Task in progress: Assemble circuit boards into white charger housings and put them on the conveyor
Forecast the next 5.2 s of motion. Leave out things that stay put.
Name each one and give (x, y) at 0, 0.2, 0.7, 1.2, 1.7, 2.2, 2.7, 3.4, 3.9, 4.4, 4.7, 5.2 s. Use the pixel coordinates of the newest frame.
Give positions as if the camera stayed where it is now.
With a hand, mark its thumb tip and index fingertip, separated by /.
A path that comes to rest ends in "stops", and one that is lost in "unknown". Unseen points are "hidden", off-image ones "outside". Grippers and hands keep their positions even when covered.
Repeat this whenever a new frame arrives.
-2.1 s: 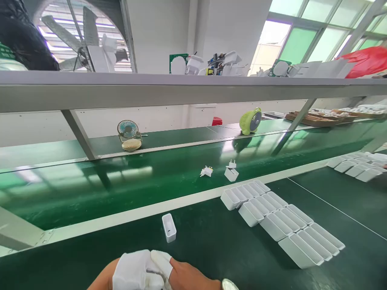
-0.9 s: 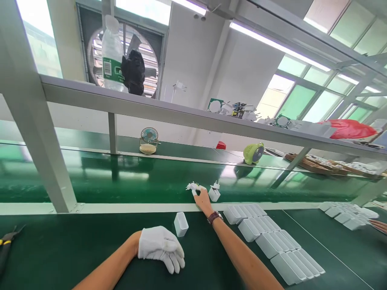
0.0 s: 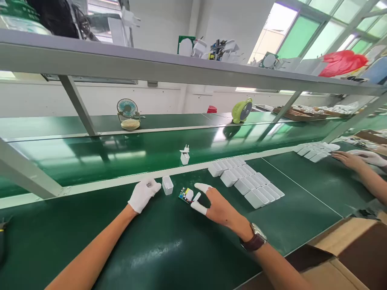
white charger housing: (167, 185) (167, 185) (157, 190) (157, 199) stops
circuit board with white plug cap: (187, 195) (188, 195) (178, 179) (169, 189) (165, 194) (162, 197) stops
right hand: (195, 202)/(194, 187) (190, 202)/(191, 199) (183, 183)/(177, 171) (178, 197)/(171, 183) (176, 203)/(169, 186) (174, 205)/(166, 189) stops

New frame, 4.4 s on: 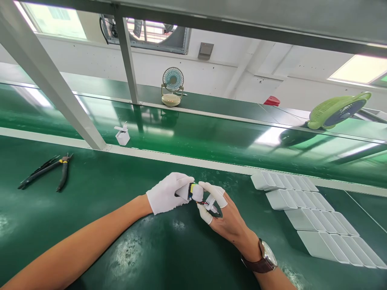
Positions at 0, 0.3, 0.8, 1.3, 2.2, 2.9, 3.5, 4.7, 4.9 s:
circuit board with white plug cap: (196, 193) (196, 192) (196, 192) (196, 193) (196, 193) (196, 192) (191, 197) stops
left hand: (183, 198)/(194, 179) (183, 197)/(194, 179) (184, 198)/(193, 179) (185, 197)/(194, 179) (185, 197)/(193, 180) (185, 200)/(191, 180) (183, 198)/(189, 185) (184, 203)/(181, 197) (184, 202)/(181, 199)
right hand: (204, 201)/(200, 181) (203, 201)/(200, 181) (203, 201)/(200, 182) (203, 201)/(199, 182) (202, 202)/(200, 187) (202, 202)/(200, 182) (197, 208)/(195, 189) (195, 207)/(193, 191) (194, 207)/(192, 193)

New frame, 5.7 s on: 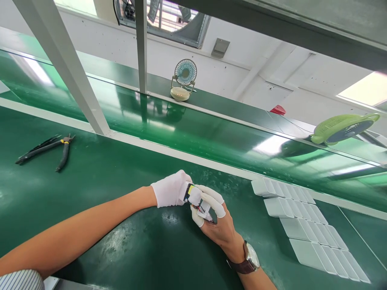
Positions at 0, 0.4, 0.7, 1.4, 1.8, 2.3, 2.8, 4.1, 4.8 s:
circuit board with white plug cap: (193, 195) (194, 195) (198, 195) (194, 195) (193, 195) (192, 195) (191, 195) (187, 180) (189, 183)
left hand: (184, 197)/(183, 195) (184, 196)/(182, 196) (184, 196)/(181, 195) (184, 197)/(182, 197) (185, 198)/(184, 196) (185, 198)/(183, 195) (186, 198)/(183, 195) (186, 167)/(188, 181) (178, 157)/(186, 165)
right hand: (197, 205)/(199, 193) (198, 205)/(202, 191) (201, 205)/(208, 192) (198, 206)/(201, 192) (197, 204)/(200, 192) (196, 205)/(198, 192) (196, 205)/(196, 190) (194, 196)/(187, 184) (195, 191)/(186, 184)

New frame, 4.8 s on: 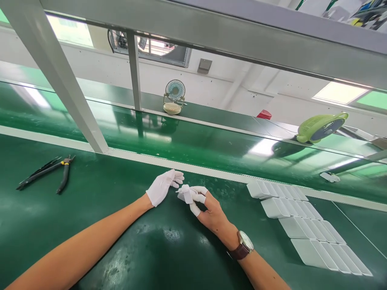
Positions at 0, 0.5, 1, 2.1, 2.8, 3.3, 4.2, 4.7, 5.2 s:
white charger housing: (184, 196) (188, 193) (187, 195) (193, 188) (189, 196) (189, 198) (191, 199) (189, 191) (190, 196)
circuit board with white plug cap: (186, 193) (193, 188) (189, 188) (198, 181) (192, 190) hidden hidden (192, 197) (187, 188)
left hand: (174, 168)/(182, 175) (175, 172)/(183, 175) (183, 184)/(183, 185) (177, 174)/(180, 170) (178, 176)/(181, 171) (192, 209)/(191, 182) (194, 211)/(195, 183) (190, 198)/(189, 178) (189, 198)/(186, 188)
right hand: (192, 200)/(184, 194) (198, 199)/(191, 192) (193, 202)/(188, 190) (200, 197)/(196, 186) (198, 199)/(191, 191) (199, 196)/(189, 189) (195, 197)/(185, 190) (195, 201)/(193, 190) (195, 202)/(193, 192)

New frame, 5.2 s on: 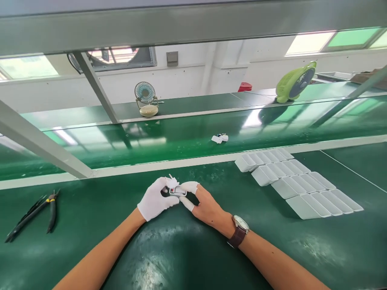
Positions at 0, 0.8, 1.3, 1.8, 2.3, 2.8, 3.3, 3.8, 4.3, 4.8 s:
white charger housing: (178, 192) (136, 152) outside stops
circuit board with white plug cap: (173, 185) (129, 149) outside stops
white charger housing: (242, 164) (242, 164) (242, 164) (214, 163) (157, 179) (161, 179) (164, 178) (165, 179) (163, 178) (158, 179)
circuit board with white plug cap: (220, 139) (220, 139) (220, 139) (220, 139) (220, 139) (157, 146) (148, 149) (138, 145) (171, 156) (163, 218)
left hand: (177, 194)/(174, 185) (138, 153)/(134, 151) (227, 173)/(232, 169) (222, 166)/(221, 169) (160, 185)/(161, 186) (163, 186)/(154, 170) (166, 187)/(158, 170) (167, 188)/(160, 171) (164, 186)/(157, 170) (161, 184)/(154, 168)
right hand: (183, 196)/(178, 187) (183, 200)/(177, 187) (180, 204)/(181, 200) (181, 204)/(179, 197) (181, 191)/(175, 186) (157, 147)/(159, 142) (152, 148)/(153, 143) (139, 143)/(141, 141) (172, 158)/(172, 147) (191, 222)/(169, 212)

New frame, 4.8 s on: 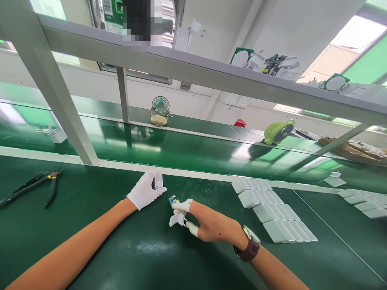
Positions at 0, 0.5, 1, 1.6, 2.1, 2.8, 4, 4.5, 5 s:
white charger housing: (158, 181) (157, 180) (158, 180) (165, 194) (167, 198) (168, 200) (166, 197) (164, 195) (170, 191)
circuit board with white plug cap: (176, 207) (184, 220) (194, 191) (185, 191) (186, 190) (186, 190) (176, 188) (165, 188) (167, 183)
left hand: (162, 186)/(160, 170) (163, 188)/(158, 168) (163, 190)/(160, 175) (165, 201)/(169, 180) (169, 204)/(173, 184) (172, 203)/(177, 187) (169, 199)/(171, 194) (169, 198)/(170, 192) (166, 198)/(168, 179)
right hand: (189, 222)/(171, 209) (180, 241)/(176, 216) (193, 200)/(186, 182) (189, 204)/(187, 186) (185, 207)/(184, 190) (183, 208)/(183, 189) (184, 204)/(180, 193) (176, 204)/(170, 192) (177, 196)/(171, 188)

